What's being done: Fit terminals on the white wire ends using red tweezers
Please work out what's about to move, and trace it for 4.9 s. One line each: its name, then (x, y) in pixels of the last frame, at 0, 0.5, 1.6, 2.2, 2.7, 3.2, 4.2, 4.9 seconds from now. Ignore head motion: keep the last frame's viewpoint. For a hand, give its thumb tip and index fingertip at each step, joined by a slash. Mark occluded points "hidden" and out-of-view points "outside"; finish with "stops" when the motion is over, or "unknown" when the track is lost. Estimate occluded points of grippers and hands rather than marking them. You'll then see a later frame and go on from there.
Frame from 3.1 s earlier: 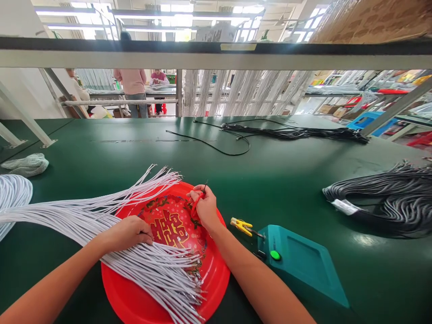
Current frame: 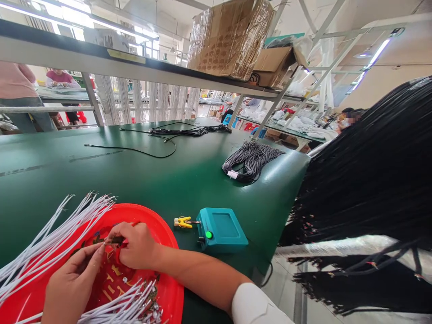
red-handled scissors: (121, 243) (118, 252) (133, 235) (126, 246) (125, 249) (121, 251) (122, 251) (125, 241)
single white wire: (67, 272) (69, 283) (41, 318) (50, 323) outside (45, 318) (52, 305) (54, 318)
left hand: (102, 250)/(101, 248) (104, 257)/(103, 255) (105, 249)/(108, 248) (106, 255)/(111, 255) (98, 249)/(101, 251) (102, 253)/(103, 252) (99, 250)/(100, 249) (106, 256)/(112, 254)
right hand: (110, 247)/(106, 238) (116, 255)/(103, 252) (115, 233)/(122, 223) (122, 248)/(113, 258) (118, 244)/(116, 244) (106, 245)/(113, 236) (115, 249)/(108, 240) (121, 244)/(116, 239)

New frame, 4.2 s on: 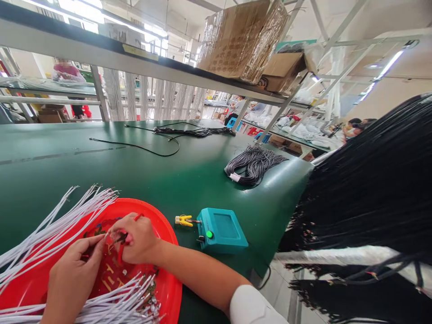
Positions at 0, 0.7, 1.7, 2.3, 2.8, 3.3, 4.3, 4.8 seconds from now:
red-handled scissors: (123, 243) (126, 234) (129, 235) (127, 236) (124, 242) (123, 242) (125, 237) (121, 241)
single white wire: (54, 290) (55, 302) (50, 297) (48, 297) (53, 297) stops
left hand: (101, 241)/(102, 240) (107, 248)/(112, 245) (107, 240)/(101, 239) stops
right hand: (116, 241)/(111, 232) (122, 237)/(118, 232) (110, 231)/(118, 219) (109, 236)/(115, 222) (116, 236)/(109, 226) (115, 238)/(104, 229) (104, 237)/(113, 226) (120, 244)/(106, 234)

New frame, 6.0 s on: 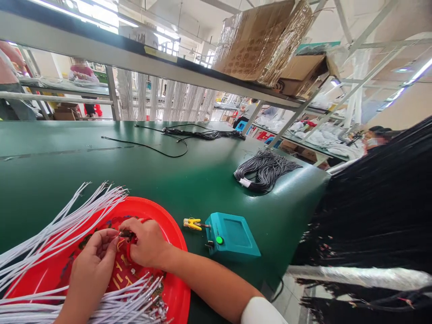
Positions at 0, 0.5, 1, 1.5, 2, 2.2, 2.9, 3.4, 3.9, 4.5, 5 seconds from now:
red-handled scissors: (130, 241) (141, 235) (139, 236) (131, 244) (143, 227) (139, 236) (130, 250) (130, 251) (131, 250) (132, 247) (142, 229)
left hand: (119, 237)/(114, 234) (120, 237)/(116, 237) (112, 235)/(109, 234) (115, 235)/(110, 233) (119, 237)/(120, 234) (119, 237)/(121, 236) (117, 237)/(118, 235) (117, 239)/(120, 236) (117, 238)/(119, 237) (115, 238)/(121, 240) (116, 237)/(120, 235)
right hand: (126, 242)/(119, 230) (125, 235)/(127, 223) (122, 230)/(128, 217) (124, 233)/(124, 220) (127, 222)/(135, 213) (125, 226)/(131, 219) (120, 247)/(122, 247) (120, 248)/(123, 247) (127, 244)/(123, 245) (127, 245)/(124, 247) (128, 226)/(131, 219)

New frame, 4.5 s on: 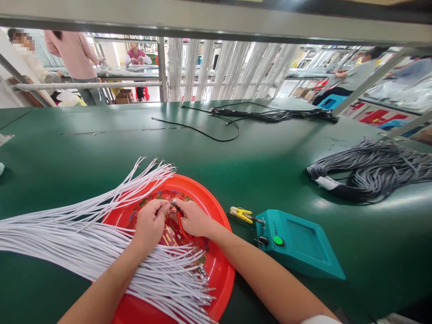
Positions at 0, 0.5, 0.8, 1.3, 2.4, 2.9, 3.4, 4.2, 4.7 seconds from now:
red-handled scissors: (179, 216) (191, 203) (186, 211) (188, 205) (177, 214) (192, 204) (192, 207) (191, 198) (192, 202)
left hand: (167, 204)/(171, 207) (168, 204)/(170, 203) (170, 207)/(173, 209) (170, 205)/(170, 207) (163, 215)/(171, 218) (171, 211)/(175, 212) (169, 207)/(173, 209) (166, 201)/(165, 199) (169, 205)/(168, 205)
right hand: (175, 213)/(172, 214) (179, 198)/(181, 192) (175, 201)/(179, 199) (177, 198)/(180, 197) (181, 215)/(172, 210) (180, 210)/(181, 199) (178, 210)/(179, 198) (181, 191)/(186, 190) (177, 195)/(181, 190)

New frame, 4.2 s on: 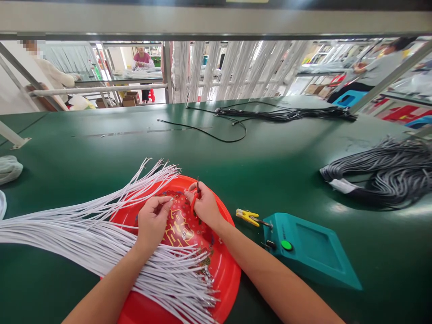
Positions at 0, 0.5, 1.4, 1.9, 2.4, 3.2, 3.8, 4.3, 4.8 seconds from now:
red-handled scissors: (196, 199) (196, 203) (188, 213) (197, 207) (191, 211) (194, 209) stops
left hand: (171, 202)/(170, 199) (174, 206)/(173, 206) (171, 207)/(173, 207) (172, 206)/(173, 205) (175, 206)/(177, 208) (170, 206)/(175, 208) stops
right hand: (185, 192)/(190, 191) (181, 195)/(186, 191) (188, 214)/(174, 212) (183, 199)/(187, 195) (182, 202)/(182, 201) (178, 206)/(184, 198) (180, 202)/(183, 196) (178, 205)/(184, 199) (178, 201)/(184, 195)

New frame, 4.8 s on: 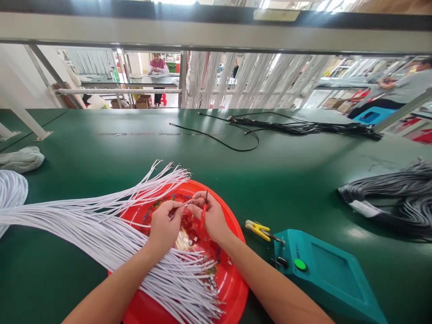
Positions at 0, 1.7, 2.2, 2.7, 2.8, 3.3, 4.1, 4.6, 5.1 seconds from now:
red-handled scissors: (204, 212) hidden hidden hidden (207, 206) (213, 201) (213, 198) (213, 200) (212, 202)
left hand: (183, 208)/(184, 208) (161, 266)/(157, 261) (153, 268)/(156, 262) (156, 255)/(159, 246) (157, 270)/(159, 249) (161, 238)/(161, 239) (188, 258)/(185, 257) (194, 232)/(190, 234) (198, 220)/(196, 234)

